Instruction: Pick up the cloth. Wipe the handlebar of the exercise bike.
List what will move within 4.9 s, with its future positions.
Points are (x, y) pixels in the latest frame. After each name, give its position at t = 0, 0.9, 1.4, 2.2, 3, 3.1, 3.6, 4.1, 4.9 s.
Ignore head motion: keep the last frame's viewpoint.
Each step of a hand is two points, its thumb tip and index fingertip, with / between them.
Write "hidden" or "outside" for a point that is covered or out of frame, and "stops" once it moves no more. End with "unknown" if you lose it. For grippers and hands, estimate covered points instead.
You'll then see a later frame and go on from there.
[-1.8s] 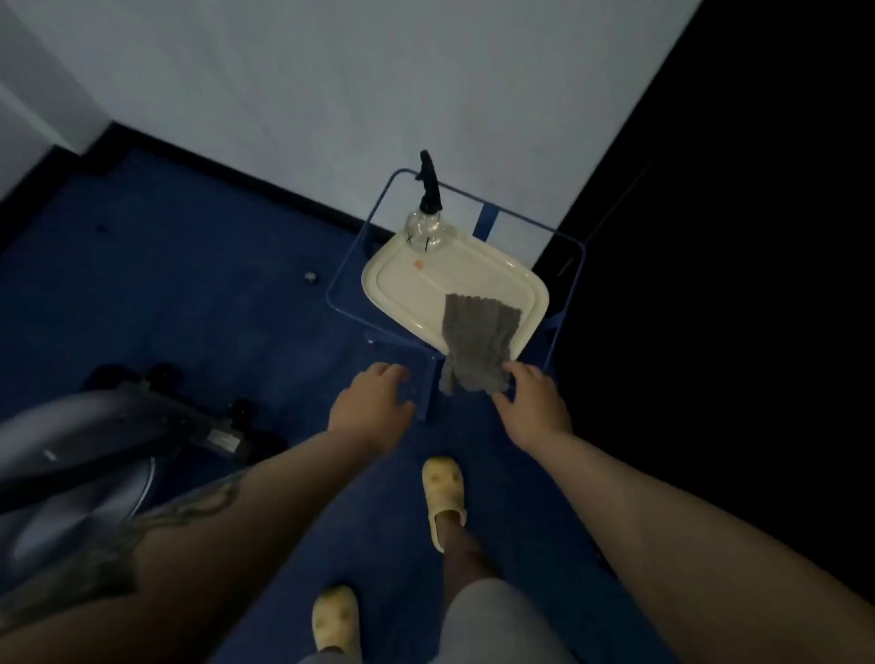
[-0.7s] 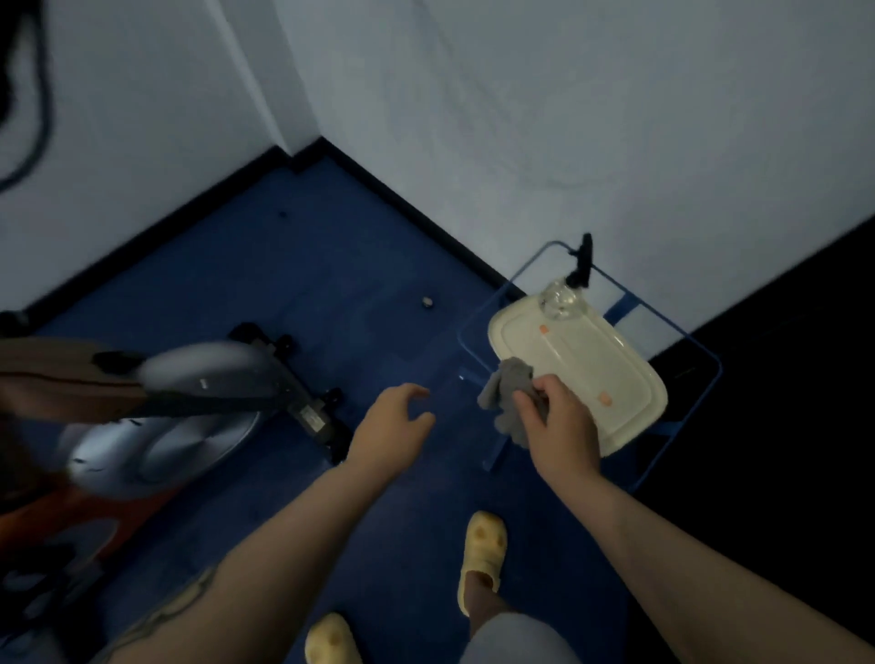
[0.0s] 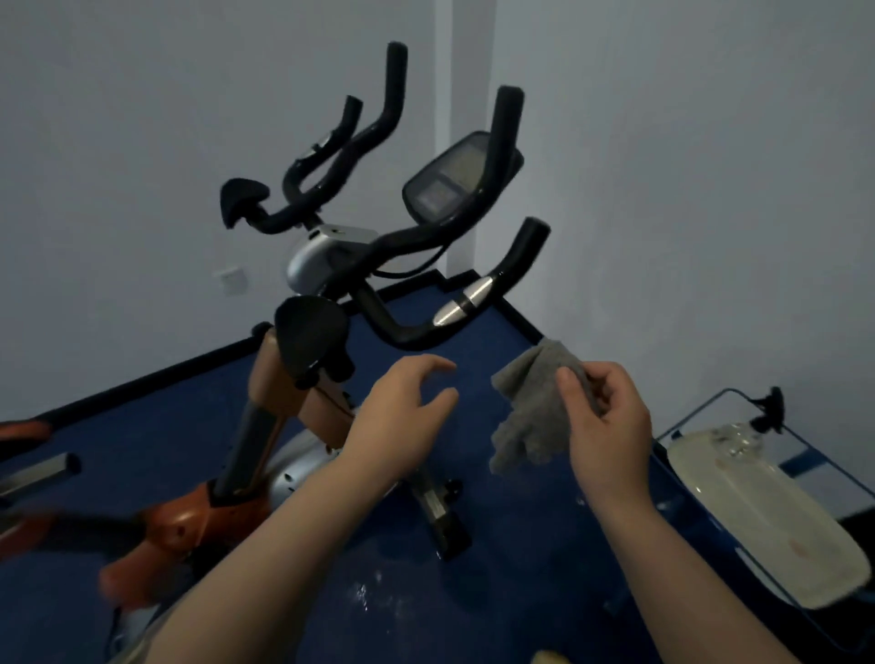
gray cloth: (536, 404) (537, 240) (541, 251) (512, 240) (528, 224) (544, 224) (519, 286) (467, 285) (403, 317)
left hand: (455, 386)/(458, 360) (488, 279)/(491, 260) (484, 280)/(488, 274) (460, 308)/(467, 281) (463, 301)/(472, 283) (466, 301)/(475, 282) (464, 303)/(473, 283) (451, 305)/(451, 294) (388, 331)/(390, 294)
right hand: (568, 370)/(567, 376) (525, 218)/(522, 207) (536, 241)/(550, 219) (496, 255)/(503, 231) (521, 236)/(525, 218) (530, 226)/(541, 208) (533, 253)/(549, 250) (455, 297)/(458, 282) (416, 335)/(402, 318)

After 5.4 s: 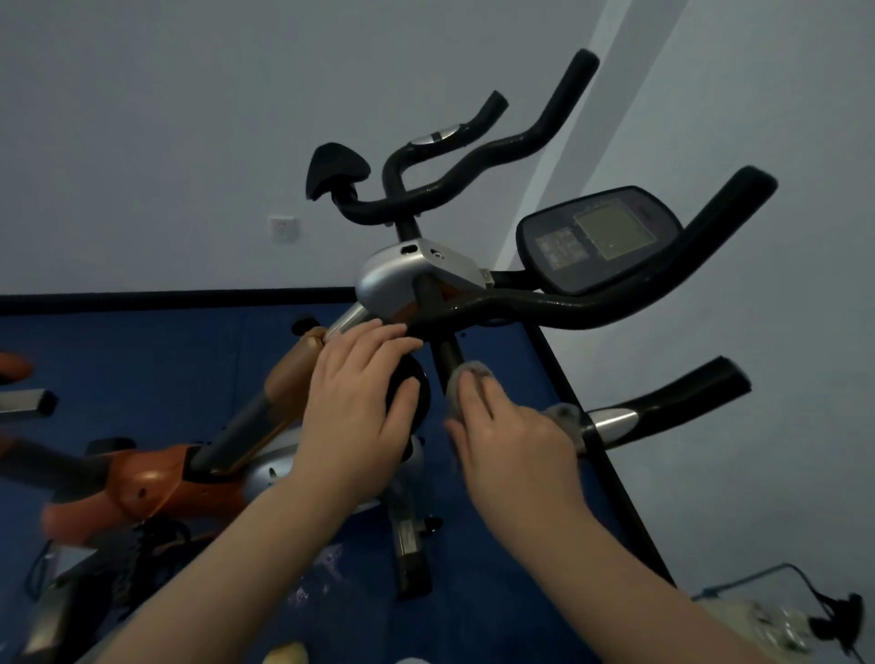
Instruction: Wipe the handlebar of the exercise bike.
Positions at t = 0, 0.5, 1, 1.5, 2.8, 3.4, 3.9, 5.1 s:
gray cloth: (472, 383) (445, 352) (538, 424) (672, 365) (568, 435) (503, 428) (453, 349) (486, 383)
left hand: (411, 377)/(420, 340) (409, 372)/(424, 354) (469, 388)/(476, 380) (465, 399)/(474, 391) (459, 390)/(466, 389) (412, 396)/(431, 361) (404, 398)/(421, 351) (331, 365)/(348, 335)
right hand: (449, 421)/(470, 375) (433, 374)/(458, 316) (496, 448)/(504, 418) (665, 364)/(693, 334) (631, 416)/(627, 408) (468, 447)/(510, 404) (431, 347)/(464, 352) (477, 365)/(485, 334)

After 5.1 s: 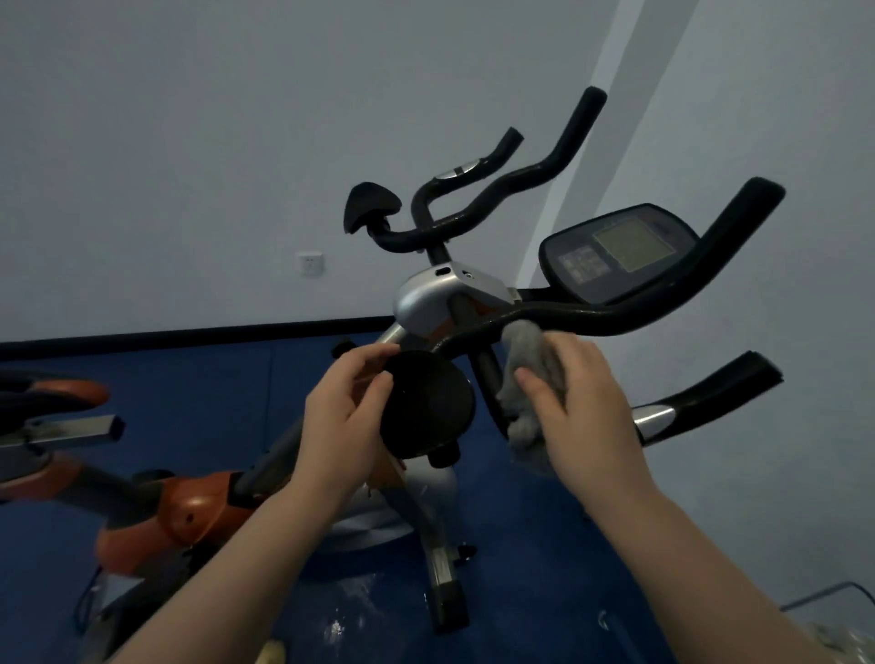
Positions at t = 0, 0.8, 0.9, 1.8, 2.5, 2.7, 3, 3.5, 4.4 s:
gray cloth: (528, 383) (417, 399) (441, 383) (413, 385) (448, 372) (513, 363) (428, 343) (449, 334) (581, 306)
left hand: (384, 374)/(398, 347) (367, 363)/(394, 352) (361, 364)/(390, 351) (369, 369)/(392, 357) (407, 366)/(406, 349) (423, 365)/(411, 343) (445, 377)/(417, 361) (451, 369)/(439, 361) (488, 320)/(499, 305)
right hand: (518, 367)/(524, 339) (398, 425)/(408, 407) (417, 402)/(431, 382) (405, 424)/(405, 397) (431, 368)/(432, 355) (492, 353)/(488, 332) (441, 355)/(415, 348) (472, 345)/(450, 340) (585, 309)/(573, 285)

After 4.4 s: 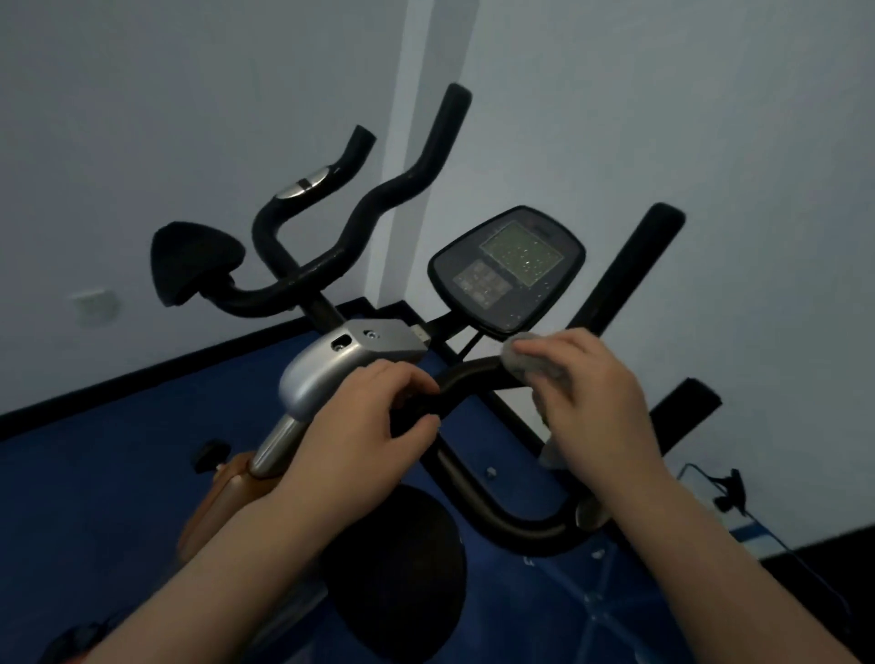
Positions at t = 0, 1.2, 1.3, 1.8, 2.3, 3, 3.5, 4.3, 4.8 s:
gray cloth: (530, 364) (456, 395) (516, 374) (586, 315) (683, 234) (631, 289) (608, 252) (517, 360) (456, 376)
left hand: (439, 414)/(444, 389) (432, 399)/(444, 377) (456, 381)/(463, 366) (542, 337)/(544, 343) (549, 336)/(548, 344) (551, 337)/(551, 343) (530, 345)/(540, 340) (454, 377)/(455, 365) (396, 425)/(402, 406)
right hand: (535, 367)/(515, 341) (455, 408)/(439, 372) (509, 371)/(493, 342) (593, 321)/(578, 295) (670, 221)/(674, 190) (656, 265)/(684, 240) (610, 279)/(606, 259) (504, 364)/(501, 340) (450, 379)/(443, 359)

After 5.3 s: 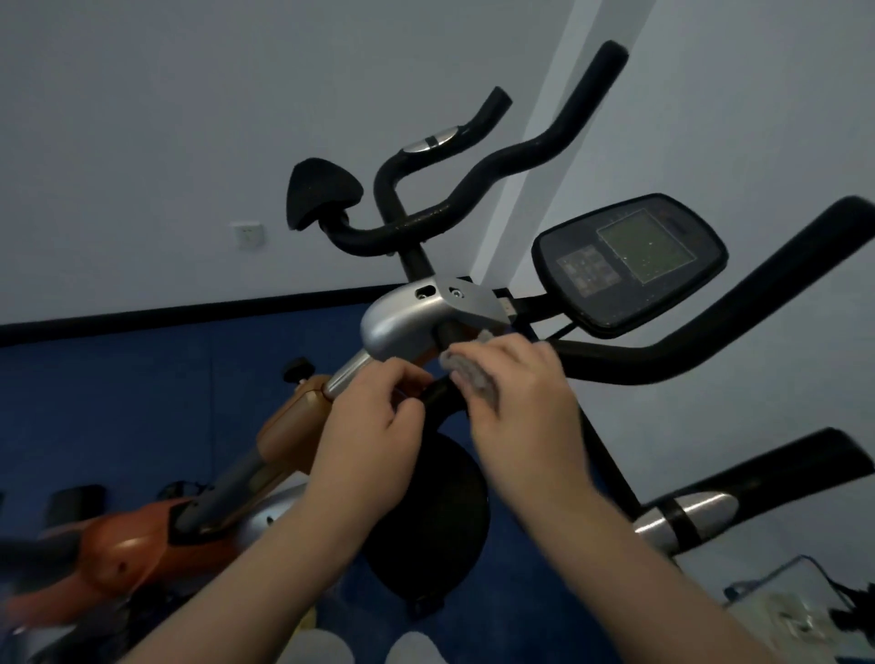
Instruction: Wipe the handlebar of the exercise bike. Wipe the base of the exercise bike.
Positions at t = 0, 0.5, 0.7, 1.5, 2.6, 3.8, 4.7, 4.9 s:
gray cloth: (472, 372) (480, 343) (465, 327) (446, 333) (348, 596) hidden outside outside
left hand: (412, 397)/(442, 385) (432, 392)/(442, 388) (432, 392)/(442, 388) (431, 393)/(437, 392) (275, 653)/(293, 630) unknown
right hand: (456, 378)/(445, 348) (455, 359)/(442, 341) (440, 338)/(430, 319) (422, 337)/(424, 336) (337, 646)/(331, 581) unknown

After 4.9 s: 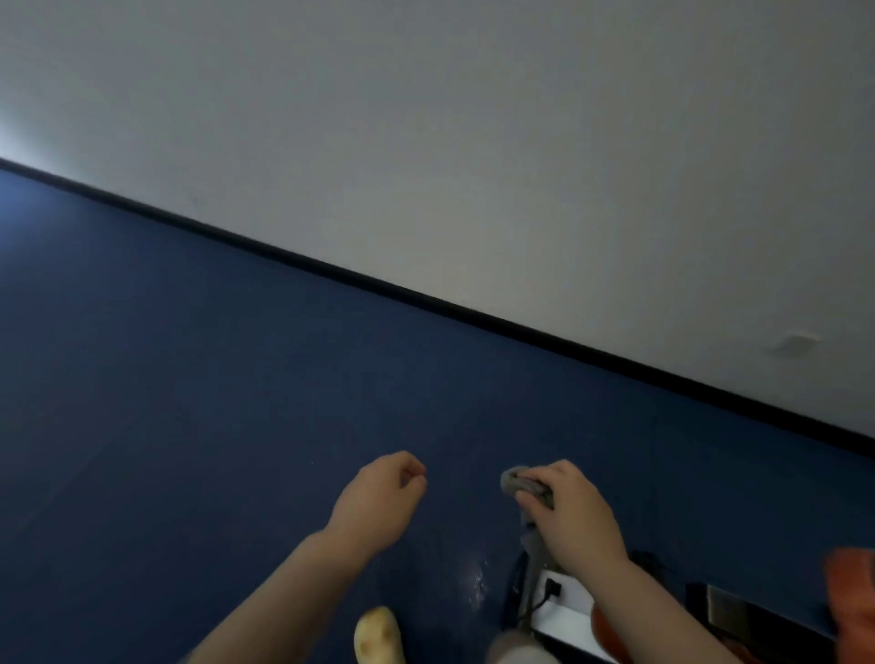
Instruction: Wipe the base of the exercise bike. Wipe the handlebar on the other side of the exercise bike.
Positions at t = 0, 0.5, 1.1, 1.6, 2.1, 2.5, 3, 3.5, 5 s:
gray cloth: (528, 490) (619, 403) (729, 321) (816, 320) outside outside outside outside outside
left hand: (419, 471)/(426, 468) (536, 363)/(539, 368) (640, 277)/(644, 279) (752, 273)/(756, 274) outside outside outside outside outside
right hand: (516, 486)/(515, 473) (612, 394)/(614, 390) (723, 315)/(724, 313) (811, 312)/(820, 314) outside outside outside outside outside

